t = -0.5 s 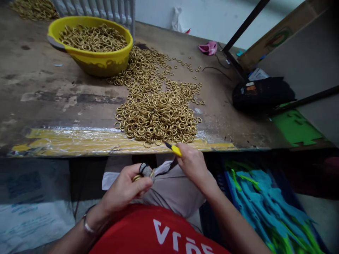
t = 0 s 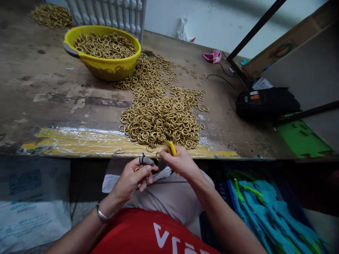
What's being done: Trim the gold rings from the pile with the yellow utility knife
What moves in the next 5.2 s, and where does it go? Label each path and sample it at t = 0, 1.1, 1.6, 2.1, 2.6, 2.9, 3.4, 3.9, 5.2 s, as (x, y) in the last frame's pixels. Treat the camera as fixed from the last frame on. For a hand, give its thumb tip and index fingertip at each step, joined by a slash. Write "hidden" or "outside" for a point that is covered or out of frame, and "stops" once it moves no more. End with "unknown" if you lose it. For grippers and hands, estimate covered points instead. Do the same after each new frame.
yellow utility knife: (171, 147) (164, 172) (148, 160) (163, 148) (171, 162) (163, 171) (181, 155) (176, 149) (184, 168)
gold ring: (159, 156) (159, 168) (135, 178) hidden hidden hidden hidden hidden hidden
gold ring: hidden hidden hidden (148, 154) (155, 165) (157, 164) (154, 175) hidden hidden
left hand: (152, 166)/(153, 167) (160, 171)/(155, 175) (134, 178)/(131, 184) (141, 163)/(142, 165) (157, 169)/(156, 172) (159, 169)/(155, 176) (157, 179)/(153, 186) (156, 167)/(153, 173) (168, 164)/(165, 165)
right hand: (160, 153)/(164, 158) (170, 174)/(165, 173) (157, 161)/(151, 156) (151, 152)/(152, 158) (160, 164)/(159, 168) (171, 174)/(165, 171) (185, 158)/(181, 157) (175, 150)/(177, 151) (171, 161)/(174, 167)

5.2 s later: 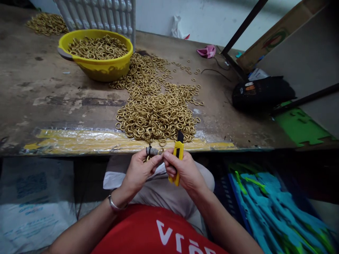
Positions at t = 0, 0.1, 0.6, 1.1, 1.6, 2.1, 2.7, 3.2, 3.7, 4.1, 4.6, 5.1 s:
yellow utility knife: (177, 158) (181, 154) (179, 162) (176, 155) (162, 149) (172, 154) (165, 166) (176, 151) (164, 148) (169, 159) (181, 172) (169, 175)
gold ring: (160, 152) (161, 154) (162, 159) (160, 163) hidden hidden hidden hidden hidden hidden hidden hidden
gold ring: hidden hidden hidden hidden hidden (158, 158) (159, 159) (156, 175) hidden hidden hidden hidden
gold ring: hidden hidden hidden hidden hidden hidden hidden hidden hidden (154, 166) (163, 174) hidden
left hand: (162, 155)/(160, 158) (162, 157)/(159, 159) (161, 162)/(161, 165) (160, 169)/(154, 174) (147, 171)/(143, 167) (159, 165)/(157, 157) (159, 163)/(160, 164) (156, 176)/(154, 183) (148, 158)/(148, 160) (159, 168)/(155, 170) (164, 177)/(162, 181) (166, 177)/(163, 177)
right hand: (164, 152)/(168, 158) (166, 153)/(166, 153) (168, 162)/(162, 156) (186, 160)/(179, 156) (167, 150)/(163, 147) (160, 150)/(166, 156) (171, 169)/(168, 171) (180, 155)/(177, 155) (163, 151)/(164, 153) (157, 165)/(159, 172) (168, 174)/(167, 179) (177, 179)/(168, 173)

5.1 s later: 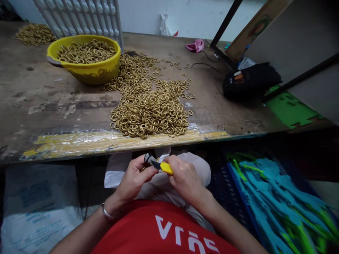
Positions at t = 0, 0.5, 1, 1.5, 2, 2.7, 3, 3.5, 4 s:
yellow utility knife: (164, 167) (171, 140) (177, 134) (167, 155) (180, 142) (178, 137) (173, 147) (167, 159) (169, 134)
gold ring: hidden hidden (162, 139) (158, 149) (156, 166) hidden hidden hidden hidden
gold ring: hidden hidden hidden hidden hidden (161, 140) (156, 149) (158, 152) (152, 153)
left hand: (159, 167)/(157, 169) (151, 155)/(149, 163) (155, 146)/(156, 152) (159, 153)/(158, 160) (157, 167)/(151, 174) (153, 145)/(155, 150) (157, 152)/(160, 156) (160, 157)/(156, 160) (151, 153)/(150, 155)
right hand: (172, 170)/(164, 165) (175, 141)/(174, 141) (166, 137)/(167, 142) (166, 156)/(162, 157) (185, 146)/(181, 145) (166, 137)/(167, 141) (161, 148)/(160, 150) (172, 156)/(166, 156) (174, 136)/(172, 135)

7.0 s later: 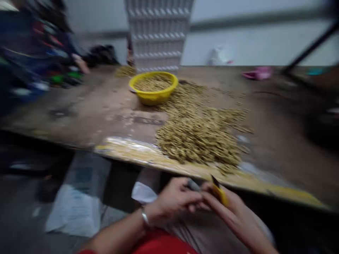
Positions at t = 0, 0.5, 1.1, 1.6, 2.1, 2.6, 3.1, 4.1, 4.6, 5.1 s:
yellow utility knife: (219, 193) (230, 201) (213, 205) (232, 196) (225, 175) (253, 173) (230, 191) (220, 183) (223, 172) (240, 187)
gold ring: hidden (211, 200) (211, 193) hidden hidden hidden hidden hidden hidden hidden
gold ring: hidden hidden hidden hidden hidden (231, 167) (209, 181) (206, 193) hidden hidden
left hand: (208, 198)/(205, 200) (210, 200)/(208, 206) (212, 199)/(207, 199) (210, 199)/(203, 207) (193, 187)/(194, 190) (204, 179)/(205, 180) (209, 183)/(213, 189) (204, 198)/(202, 201) (174, 189)/(169, 190) (204, 183)/(206, 186)
right hand: (203, 193)/(205, 198) (216, 193)/(214, 197) (220, 214)/(211, 199) (234, 197)/(234, 202) (233, 178)/(227, 173) (232, 167)/(230, 172) (217, 181)/(214, 182) (233, 191)/(227, 189) (235, 176)/(230, 174) (222, 183)/(220, 190)

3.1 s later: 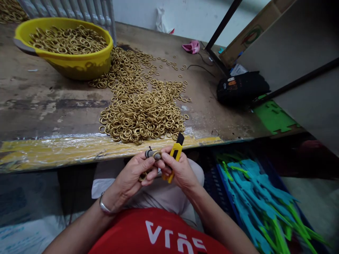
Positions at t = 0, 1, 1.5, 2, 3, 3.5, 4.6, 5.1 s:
yellow utility knife: (174, 157) (170, 151) (172, 141) (180, 152) (167, 159) (180, 137) (169, 167) (184, 140)
gold ring: (157, 156) (155, 169) hidden hidden hidden hidden hidden hidden
gold ring: hidden hidden hidden (160, 160) (159, 163) (153, 163) hidden hidden
left hand: (157, 159)/(161, 162) (154, 174)/(153, 177) (134, 172)/(130, 175) (153, 160)/(156, 161) (158, 172)/(157, 181) (154, 161)/(154, 162) (165, 167)/(161, 173) (163, 168)/(156, 173)
right hand: (163, 154)/(163, 154) (178, 154)/(174, 154) (179, 141)/(176, 140) (167, 154)/(167, 160) (180, 158)/(175, 156) (183, 140)/(181, 138) (175, 169)/(166, 164) (185, 142)/(185, 142)

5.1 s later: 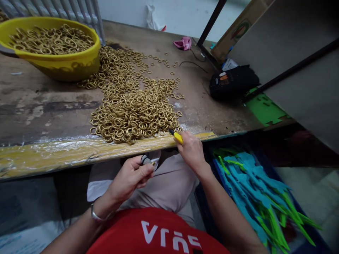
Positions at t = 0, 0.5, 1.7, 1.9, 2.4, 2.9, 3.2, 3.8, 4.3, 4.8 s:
yellow utility knife: (177, 137) (180, 145) (174, 142) (170, 135) (170, 149) (161, 167) (168, 152) (189, 132) (169, 159) (160, 168)
gold ring: hidden (162, 153) (149, 170) (148, 161) hidden hidden hidden hidden hidden hidden
gold ring: hidden hidden hidden hidden (152, 157) (152, 160) (153, 166) (148, 155) hidden hidden
left hand: (154, 166)/(149, 171) (154, 156)/(157, 160) (150, 172)/(144, 177) (149, 163)/(145, 169) (148, 159)/(152, 163) (152, 165)/(150, 171) (151, 173)/(146, 181) (145, 157)/(149, 163) (146, 163)/(150, 163) (151, 166)/(150, 173)
right hand: (179, 139)/(179, 139) (167, 148)/(167, 153) (178, 145)/(175, 144) (176, 138)/(174, 136) (157, 154)/(158, 157) (167, 169)/(158, 165) (179, 153)/(175, 153) (181, 132)/(182, 135) (156, 158)/(158, 158) (160, 169)/(155, 169)

